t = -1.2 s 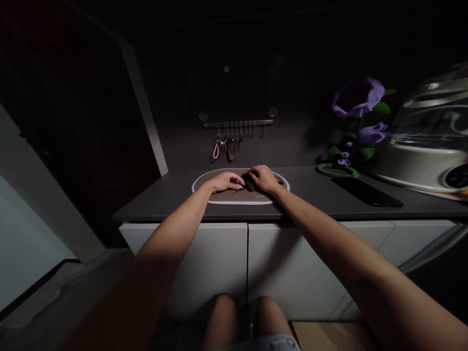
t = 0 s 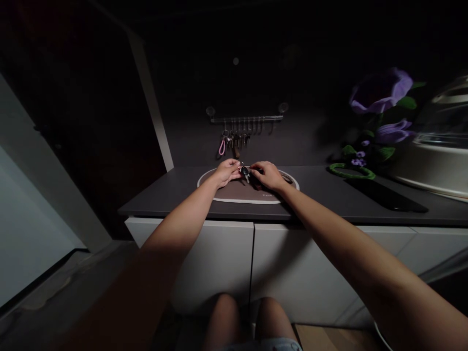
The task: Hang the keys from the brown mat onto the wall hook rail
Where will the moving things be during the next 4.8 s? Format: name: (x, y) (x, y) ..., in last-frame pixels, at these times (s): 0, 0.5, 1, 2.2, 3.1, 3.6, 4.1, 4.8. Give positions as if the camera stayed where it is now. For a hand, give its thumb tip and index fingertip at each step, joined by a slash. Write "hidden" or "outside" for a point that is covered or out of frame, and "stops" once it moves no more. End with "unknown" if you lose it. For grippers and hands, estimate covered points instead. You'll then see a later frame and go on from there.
key bunch with black-headed key: (245, 173) (245, 169) (247, 170) (247, 176) (249, 166) (256, 144) hidden hidden
right hand: (252, 170)/(249, 169) (252, 166)/(248, 164) (250, 167)/(250, 166) (251, 163)/(251, 165) (252, 153)/(255, 155) (256, 129)/(259, 131) unknown

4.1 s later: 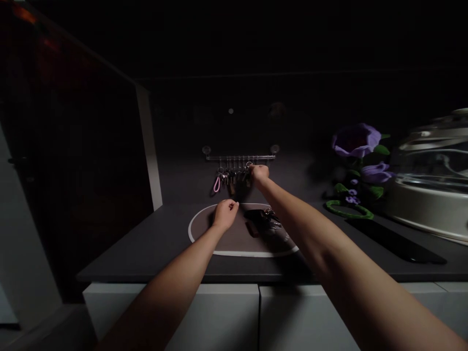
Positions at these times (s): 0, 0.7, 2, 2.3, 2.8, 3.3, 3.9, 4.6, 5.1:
key bunch with dark brown fob: (253, 227) (253, 227) (253, 227) (248, 229) (245, 218) (244, 212) (237, 201) (244, 204) (252, 210)
left hand: (238, 203)/(238, 209) (237, 203)/(237, 209) (258, 217)/(249, 225) (256, 226)/(252, 229) (248, 213)/(248, 215) (242, 197)/(241, 198) (233, 189)/(234, 189) (241, 195)/(239, 195) (252, 202)/(251, 202)

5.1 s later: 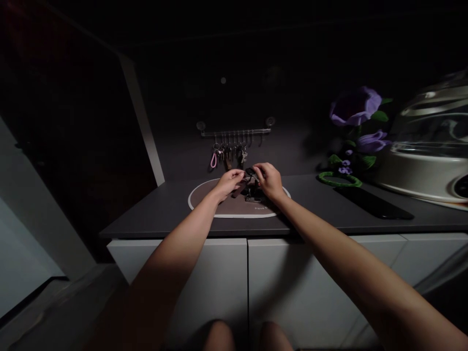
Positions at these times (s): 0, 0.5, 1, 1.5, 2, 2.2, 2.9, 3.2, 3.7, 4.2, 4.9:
key bunch with dark brown fob: (245, 180) (244, 183) (246, 185) (245, 182) (243, 178) (242, 174) (249, 155) stops
left hand: (245, 174)/(245, 174) (247, 174)/(246, 171) (249, 179)/(249, 175) (247, 172)/(245, 173) (244, 167)/(240, 168) (241, 166)/(239, 163) (239, 171)/(238, 170) (239, 172)/(238, 171) (239, 172)/(238, 172) (240, 174)/(239, 173) (243, 187)/(249, 183)
right hand: (255, 167)/(252, 170) (250, 171)/(250, 174) (251, 168)/(250, 174) (248, 170)/(249, 172) (247, 168)/(245, 170) (247, 161)/(247, 164) (252, 138)/(252, 144) (251, 139)/(251, 144) (252, 143)/(252, 147) (252, 147)/(252, 147) (255, 167)/(253, 166)

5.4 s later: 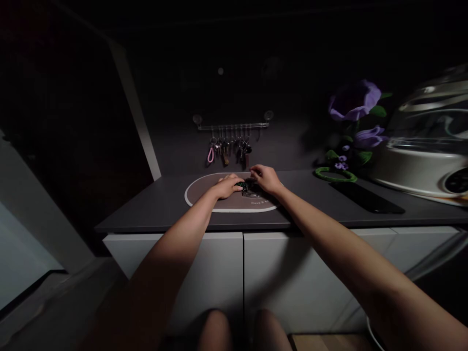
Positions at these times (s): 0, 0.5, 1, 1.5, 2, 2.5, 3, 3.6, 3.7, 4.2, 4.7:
key bunch with dark green fob: (247, 186) (244, 181) (241, 175) (243, 175) (248, 173) (247, 179) (245, 179) (253, 160) (255, 156) (258, 143) (257, 145)
left hand: (241, 187)/(246, 183) (237, 177)/(240, 173) (233, 166)/(236, 163) (234, 164)/(236, 159) (240, 175)/(243, 165) (243, 166)/(245, 166) (240, 164)/(242, 167) (235, 162)/(238, 164) (235, 163)/(238, 165) unknown
right hand: (252, 171)/(248, 170) (251, 171)/(246, 169) (249, 170)/(245, 169) (247, 168)/(247, 171) (254, 161)/(254, 164) (250, 162)/(250, 165) (246, 166)/(247, 168) (257, 144)/(259, 150) (258, 137)/(260, 145) (259, 131)/(259, 134) (257, 133)/(257, 136)

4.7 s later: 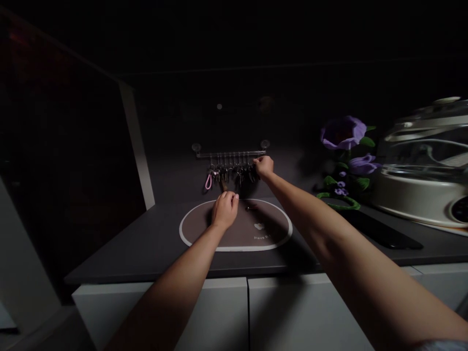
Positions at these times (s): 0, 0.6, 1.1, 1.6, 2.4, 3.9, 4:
left hand: (236, 195)/(237, 199) (234, 194)/(236, 199) (234, 196)/(236, 199) (236, 205)/(238, 206) (237, 208)/(239, 209) (240, 200)/(241, 202) (239, 200)/(241, 203)
right hand: (253, 160)/(253, 162) (253, 164)/(253, 165) (254, 168)/(252, 168) (252, 208)/(251, 205) (248, 208)/(245, 207) (248, 198)/(248, 197) (250, 195)/(251, 195)

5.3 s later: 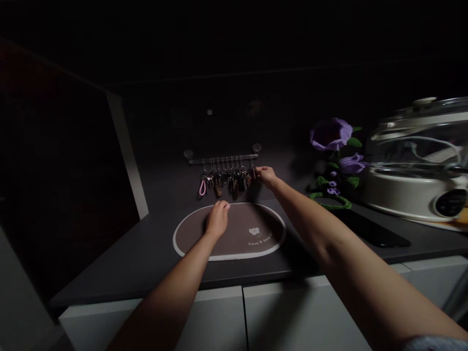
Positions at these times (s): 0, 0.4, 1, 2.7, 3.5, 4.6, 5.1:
keys with pink loop: (203, 187) (203, 187) (203, 187) (222, 178) (219, 190) hidden hidden
left hand: (227, 206)/(230, 209) (229, 205)/(223, 193) (230, 215)/(210, 185) (213, 165)/(222, 169) (214, 178)/(219, 179) (188, 189)/(185, 215) (185, 198)/(182, 225)
right hand: (253, 169)/(254, 171) (253, 181)/(257, 174) (246, 212)/(262, 182) (238, 165)/(238, 165) (235, 177)/(232, 178) (232, 186)/(237, 213) (231, 193)/(237, 219)

